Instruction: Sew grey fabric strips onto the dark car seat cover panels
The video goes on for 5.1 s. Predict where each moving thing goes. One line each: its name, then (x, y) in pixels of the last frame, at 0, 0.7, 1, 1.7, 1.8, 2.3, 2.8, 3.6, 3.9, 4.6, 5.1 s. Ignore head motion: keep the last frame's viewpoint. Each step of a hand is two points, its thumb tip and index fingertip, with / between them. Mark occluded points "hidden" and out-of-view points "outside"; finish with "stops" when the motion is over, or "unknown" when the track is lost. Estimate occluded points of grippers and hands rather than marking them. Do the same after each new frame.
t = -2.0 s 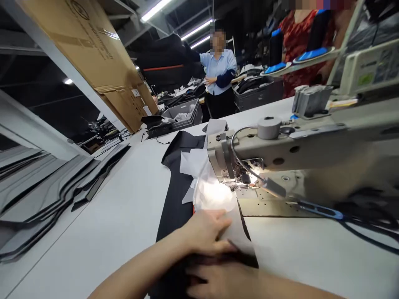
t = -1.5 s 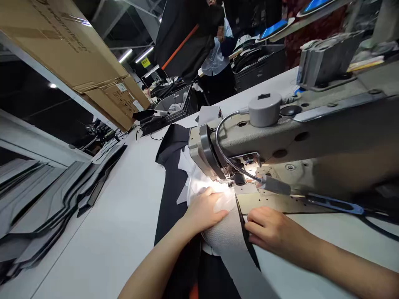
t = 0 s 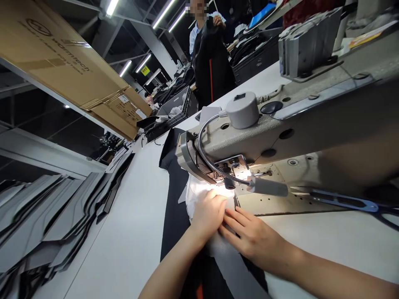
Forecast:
dark car seat cover with orange stripe and grey backing: (190, 212) (184, 207) (184, 200) (187, 209) (188, 211) (187, 211) (189, 209) (188, 200) (189, 198) (189, 194) (189, 188)
left hand: (222, 200)/(226, 204) (224, 206)/(226, 208) (223, 195)/(227, 200) (221, 207)/(226, 199) (216, 198)/(220, 189) (211, 192)/(215, 185) (226, 208)/(226, 215) (234, 219)/(236, 212) (222, 199)/(226, 212) (230, 210)/(240, 205) (231, 204)/(239, 199)
right hand: (231, 231)/(221, 225) (245, 231)/(225, 223) (239, 216)/(220, 207) (240, 244)/(226, 226) (234, 251)/(225, 231) (218, 248)/(217, 219) outside/(188, 289) (227, 258)/(217, 249) (232, 258)/(223, 255) (236, 249)/(224, 240) (218, 256)/(212, 242)

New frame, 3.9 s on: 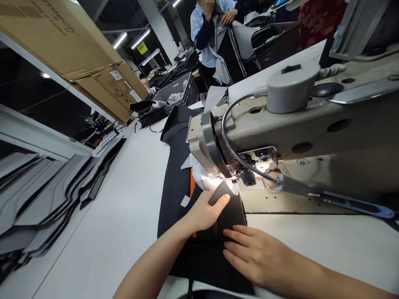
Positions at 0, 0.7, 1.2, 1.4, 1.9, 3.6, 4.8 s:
dark car seat cover with orange stripe and grey backing: (190, 191) (189, 186) (190, 180) (189, 178) (188, 173) (181, 157) (180, 157)
left hand: (228, 195)/(230, 208) (233, 206)/(244, 201) (237, 200)/(245, 196) (229, 211)/(238, 206) (231, 201)/(237, 195) (223, 180)/(227, 180) (221, 179)/(225, 182)
right hand: (235, 255)/(225, 252) (237, 246)/(224, 236) (217, 252)/(210, 237) (218, 252)/(206, 239) (223, 254)/(209, 238) (249, 232)/(242, 213) unknown

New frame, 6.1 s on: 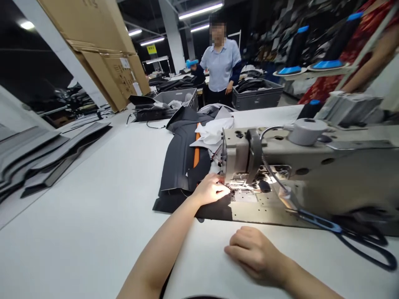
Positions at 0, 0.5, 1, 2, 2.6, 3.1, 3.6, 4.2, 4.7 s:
dark car seat cover with orange stripe and grey backing: (192, 164) (193, 164) (193, 163) (122, 220) outside outside (115, 290) (130, 285) (127, 283)
left hand: (229, 190)/(230, 191) (228, 192)/(229, 192) (218, 178)/(219, 181) outside/(75, 284) (135, 273)/(120, 283) (218, 292)/(221, 291) (177, 248)/(178, 262) (173, 228)/(163, 249) (169, 228)/(155, 248)

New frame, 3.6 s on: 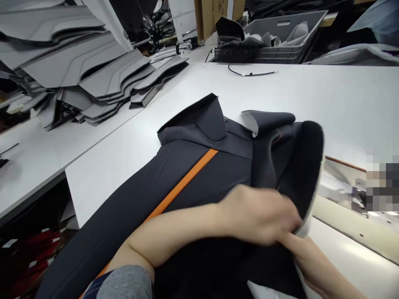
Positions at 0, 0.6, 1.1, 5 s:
left hand: (291, 219)/(279, 231) (265, 189)/(249, 202) (264, 188)/(244, 197) (239, 292)/(257, 267)
right hand: (268, 221)/(254, 208) (268, 225)/(263, 207) (273, 224)/(270, 206) unknown

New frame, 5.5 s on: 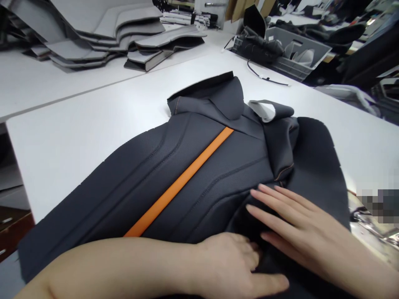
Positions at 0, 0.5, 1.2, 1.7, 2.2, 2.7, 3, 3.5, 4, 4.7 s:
dark car seat cover with orange stripe and grey backing: (203, 191) (210, 185) (214, 161) (232, 151) (212, 160) (211, 197) (216, 192) (211, 194) (220, 184) (244, 178)
left hand: outside/(284, 283) (242, 232)/(242, 201) (234, 211)/(223, 207) unknown
right hand: (273, 229)/(255, 211) (256, 215)/(246, 209) (261, 214)/(272, 219) (237, 200)/(254, 211) (229, 180)/(231, 195) (259, 213)/(260, 242) (261, 220)/(264, 258) (259, 219)/(256, 253) (327, 239)/(324, 220) (330, 244)/(323, 222)

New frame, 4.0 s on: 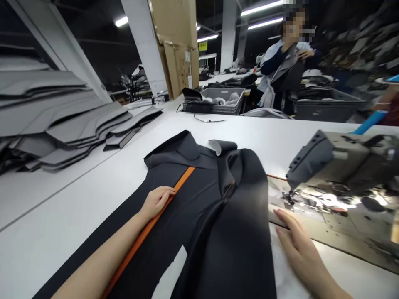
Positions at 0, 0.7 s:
dark car seat cover with orange stripe and grey backing: (190, 220) (188, 209)
left hand: (171, 192)/(176, 196) (227, 214)/(229, 212)
right hand: (275, 232)/(267, 216) (268, 235)/(249, 219)

